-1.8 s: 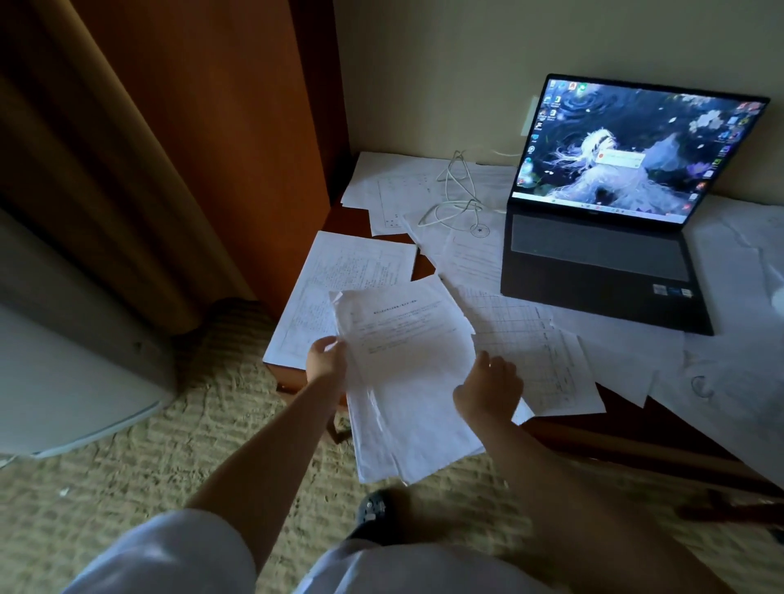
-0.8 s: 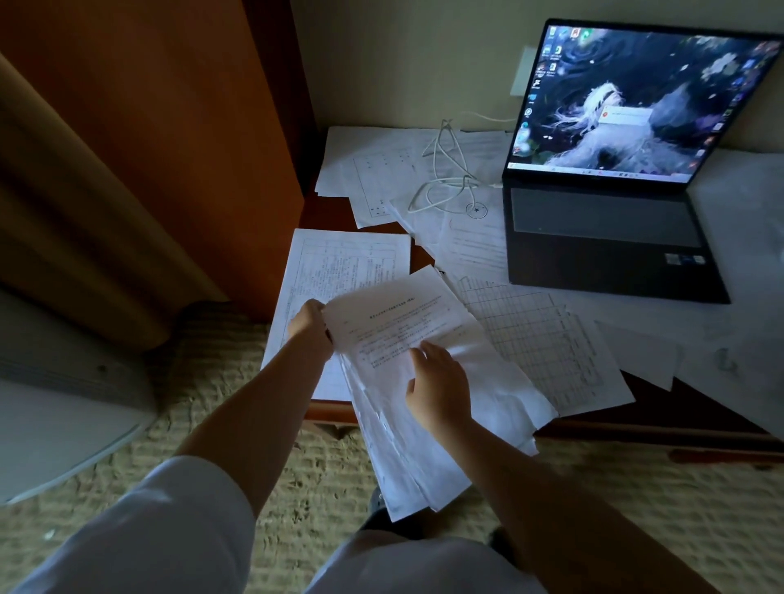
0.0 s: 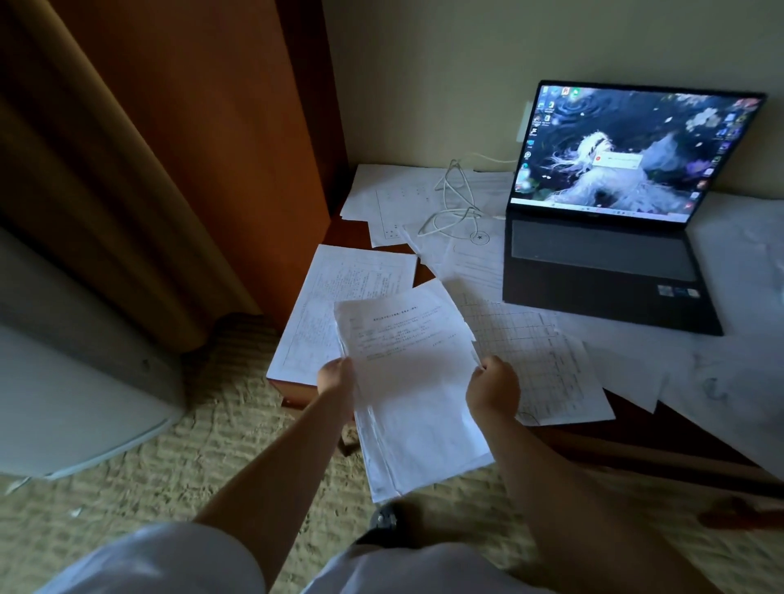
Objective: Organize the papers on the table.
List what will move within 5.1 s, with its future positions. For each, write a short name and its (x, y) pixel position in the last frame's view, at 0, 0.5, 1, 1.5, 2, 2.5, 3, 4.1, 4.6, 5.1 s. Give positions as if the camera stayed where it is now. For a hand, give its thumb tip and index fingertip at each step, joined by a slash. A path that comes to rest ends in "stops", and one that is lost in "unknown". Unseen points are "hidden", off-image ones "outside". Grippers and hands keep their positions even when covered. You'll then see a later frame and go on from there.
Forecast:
stack of white printed papers: (412, 386) (412, 387) (411, 388) (411, 386) (408, 386) (412, 384) (372, 382) (396, 451) (404, 386) (386, 363)
stamped sheet with grid table: (544, 365) (544, 365) (544, 365) (544, 365) (544, 365) (544, 365) (522, 357) (409, 362) (402, 377) (387, 357)
left hand: (352, 371)/(362, 374) (347, 374)/(357, 378) (348, 375)/(349, 365) (348, 370)/(351, 364) (356, 367)/(357, 360) (387, 380)/(378, 374) (335, 397)/(325, 377) (367, 384)/(375, 392) (351, 384)/(361, 380) (323, 357)/(335, 364)
right hand: (481, 367)/(480, 369) (478, 375)/(474, 376) (482, 382)/(476, 378) (479, 376)/(470, 386) (453, 379)/(462, 361) (450, 386)/(471, 351) (471, 433)/(477, 375) (424, 476)/(416, 465) (448, 379)/(455, 362) (472, 396)/(454, 349)

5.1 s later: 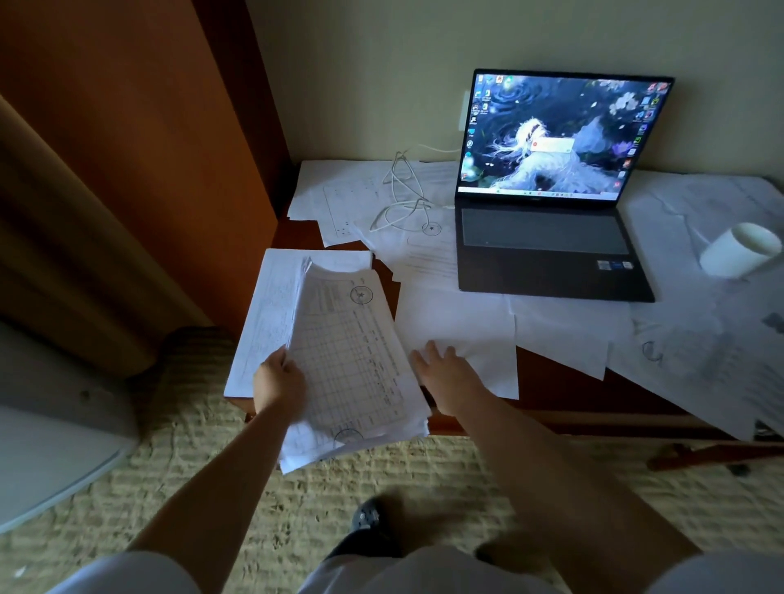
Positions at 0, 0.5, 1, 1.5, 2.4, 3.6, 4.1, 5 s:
stack of white printed papers: (350, 365) (346, 367) (349, 368) (357, 360) (346, 302) (415, 236) (461, 272) (373, 300)
stamped sheet with grid table: (350, 359) (347, 361) (349, 363) (357, 360) (346, 295) (416, 242) (461, 272) (373, 300)
plain white sheet: (458, 337) (460, 337) (431, 313) (413, 288) (421, 335) hidden hidden hidden
left hand: (283, 368)/(297, 373) (287, 366)/(301, 367) (295, 368)/(303, 363) (325, 358)/(328, 352) (290, 322)/(299, 323) (372, 242)/(375, 223) (436, 255)/(419, 228) (335, 290)/(317, 279)
right hand: (438, 387)/(416, 343) (435, 386)/(416, 343) (422, 357)/(419, 351) (442, 346)/(446, 332) (437, 363)/(436, 353) (457, 296)/(455, 286) (525, 268)/(534, 239) (422, 280)/(431, 252)

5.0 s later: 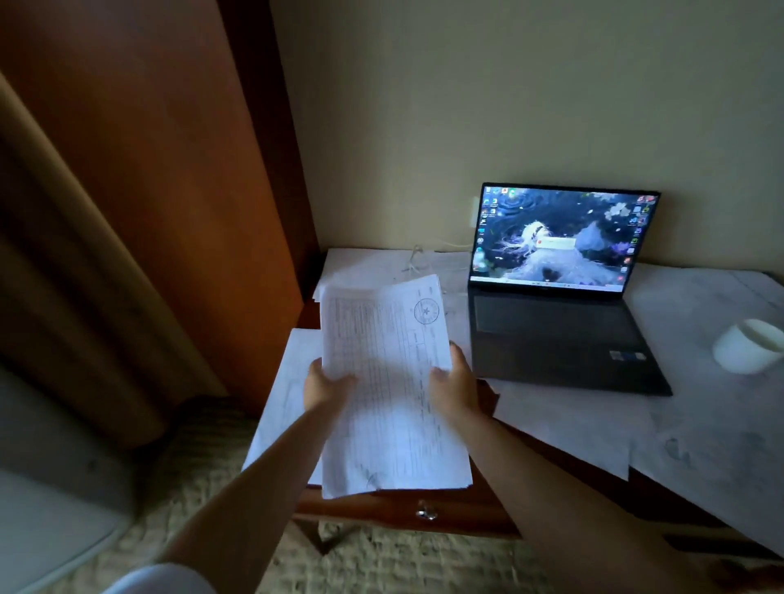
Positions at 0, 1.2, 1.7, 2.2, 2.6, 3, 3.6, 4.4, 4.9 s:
stack of white printed papers: (390, 386) (327, 405) stops
stamped sheet with grid table: (390, 386) (327, 405) stops
white sheet with small printed block: (567, 429) (567, 429) (567, 429) (558, 421) (555, 420) (570, 418) (590, 452) (611, 518) outside
stamped invoice papers with QR code: (717, 465) (717, 465) (717, 465) (717, 465) (717, 465) (717, 465) (717, 465) (739, 494) (783, 570)
left hand: (354, 375)/(338, 362) (291, 407)/(282, 388) (367, 404)/(358, 385) (522, 460)/(527, 448) (532, 460)/(532, 448) (539, 409)/(527, 421) (551, 482)/(551, 478) outside/(567, 547) outside/(598, 552)
right hand: (437, 368)/(446, 340) (369, 404)/(393, 388) (418, 409)/(421, 390) (581, 453)/(579, 419) (588, 457)/(579, 431) (610, 468)/(607, 450) (641, 505)/(615, 495) (759, 589)/(761, 574) outside

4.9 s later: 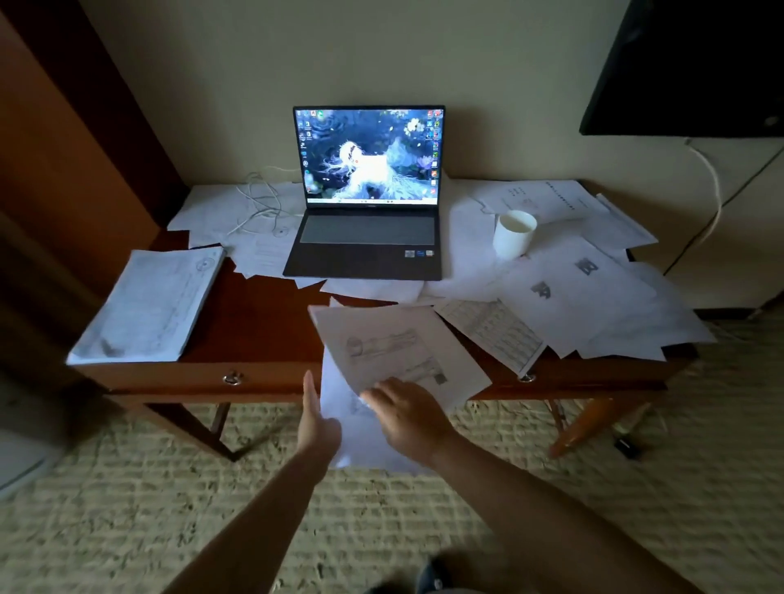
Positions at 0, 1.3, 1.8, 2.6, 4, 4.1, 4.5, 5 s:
white sheet with small printed block: (355, 429) (281, 356) (269, 354) (275, 344) hidden hidden hidden hidden
stamped invoice papers with QR code: (398, 355) (355, 376) (348, 377) (354, 368) (293, 392) (308, 391) (322, 343) (355, 268)
left hand: (325, 426)/(309, 372) (321, 400)/(317, 412) (313, 399)/(320, 402) (316, 400)/(320, 404) (261, 432)/(272, 413) (252, 426)/(265, 402) (253, 381)/(260, 357) (323, 270)/(299, 255)
right hand: (385, 404)/(369, 398) (386, 393)/(391, 354) (346, 414)/(317, 370) (302, 428)/(321, 398) (323, 425)/(300, 435) (341, 405)/(326, 403) (367, 353)/(375, 342) (397, 266)/(403, 239)

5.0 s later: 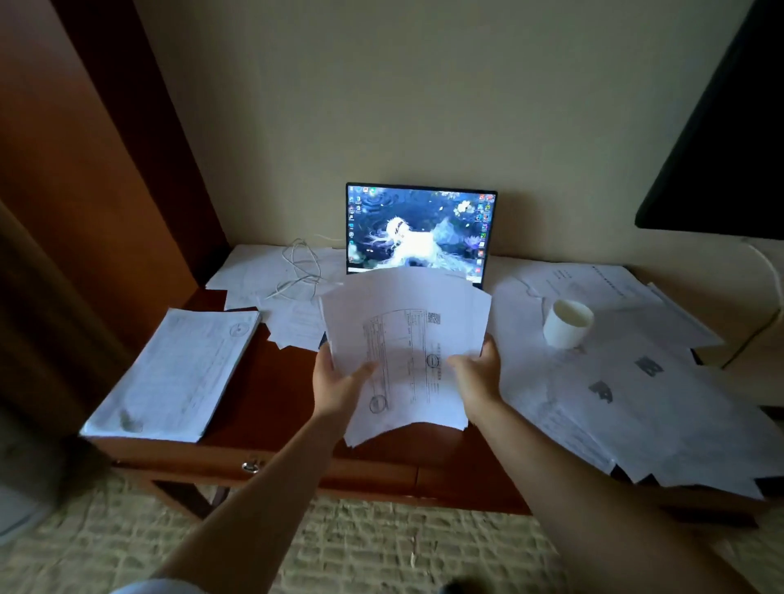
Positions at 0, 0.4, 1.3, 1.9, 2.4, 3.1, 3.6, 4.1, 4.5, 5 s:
stamped invoice papers with QR code: (404, 358) (420, 344) (422, 355) (510, 454) (573, 439) (589, 452) (581, 444) (580, 481) (588, 373) (582, 361)
white sheet with two dark pictures: (627, 389) (627, 389) (627, 389) (627, 389) (646, 391) (660, 382) (606, 533) hidden hidden hidden
left hand: (375, 363)/(349, 343) (393, 332)/(376, 326) (397, 357)/(388, 359) (462, 457)/(468, 452) (534, 450)/(536, 442) (560, 468)/(559, 460) (549, 466)/(546, 457) (548, 486)/(538, 488) (559, 409)/(531, 371) (566, 387)/(551, 385)
right hand: (454, 363)/(462, 333) (465, 336)/(492, 297) (464, 367)/(482, 343) (575, 461)/(570, 432) (650, 457)/(646, 459) (715, 436)/(717, 422) (656, 484)/(643, 480) (644, 469)/(629, 470) (641, 408)/(633, 392) (631, 387)/(630, 360)

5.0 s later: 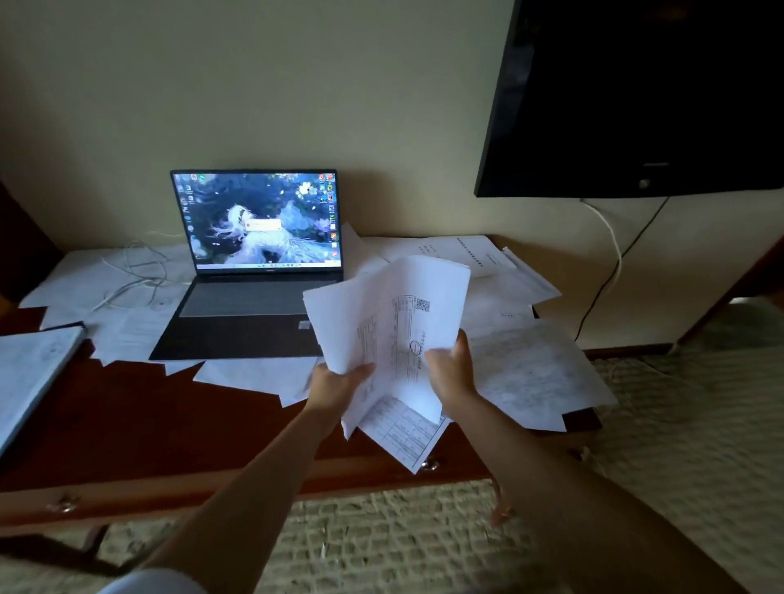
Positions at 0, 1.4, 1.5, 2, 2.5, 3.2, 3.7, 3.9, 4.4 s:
stamped invoice papers with QR code: (391, 337) (517, 380) (515, 376) (529, 410) (537, 313) (540, 328) (516, 327) (503, 331) (503, 369)
white sheet with faint writing: (539, 371) (584, 343) (576, 346) (566, 339) (608, 242) hidden hidden hidden hidden
left hand: (373, 365)/(362, 365) (483, 393)/(484, 388) (483, 387)/(482, 381) (496, 421)/(492, 419) (517, 329)/(473, 311) (529, 334)/(508, 330) (513, 359)/(491, 359) (498, 372)/(481, 377) (474, 375)/(463, 378)
right hand: (436, 356)/(439, 328) (588, 375)/(594, 369) (580, 372)/(574, 370) (566, 389)/(552, 370) (600, 301)/(591, 286) (581, 308)/(586, 286) (564, 321)/(564, 308) (553, 337)/(550, 333) (545, 369)/(538, 373)

